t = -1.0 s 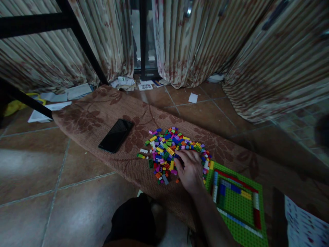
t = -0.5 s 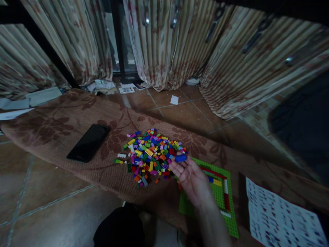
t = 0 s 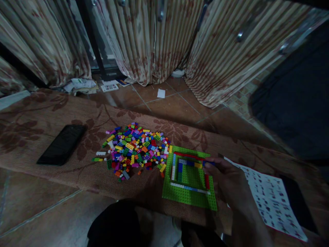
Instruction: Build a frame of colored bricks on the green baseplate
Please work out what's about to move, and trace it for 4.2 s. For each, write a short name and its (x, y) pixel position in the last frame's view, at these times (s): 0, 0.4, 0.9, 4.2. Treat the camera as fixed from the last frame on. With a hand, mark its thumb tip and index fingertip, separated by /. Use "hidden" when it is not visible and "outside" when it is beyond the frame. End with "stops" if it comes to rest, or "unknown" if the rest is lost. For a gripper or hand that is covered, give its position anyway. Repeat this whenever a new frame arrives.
blue brick: (209, 163) (208, 180) (214, 171) (201, 170)
left hand: (172, 199)/(179, 192) (158, 188)/(157, 183) (172, 200)/(172, 195) (170, 192)/(171, 187)
right hand: (205, 163)/(205, 159) (208, 178)/(201, 174) (213, 174)/(210, 167) (201, 170)/(200, 173)

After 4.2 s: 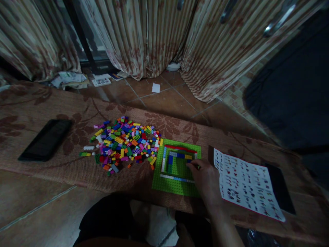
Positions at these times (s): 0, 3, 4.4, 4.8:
small orange brick: hidden (126, 143) (192, 171) (190, 170)
right hand: (190, 162)/(190, 165) (124, 146)/(127, 139) (193, 173)/(193, 172) (193, 171)/(194, 171)

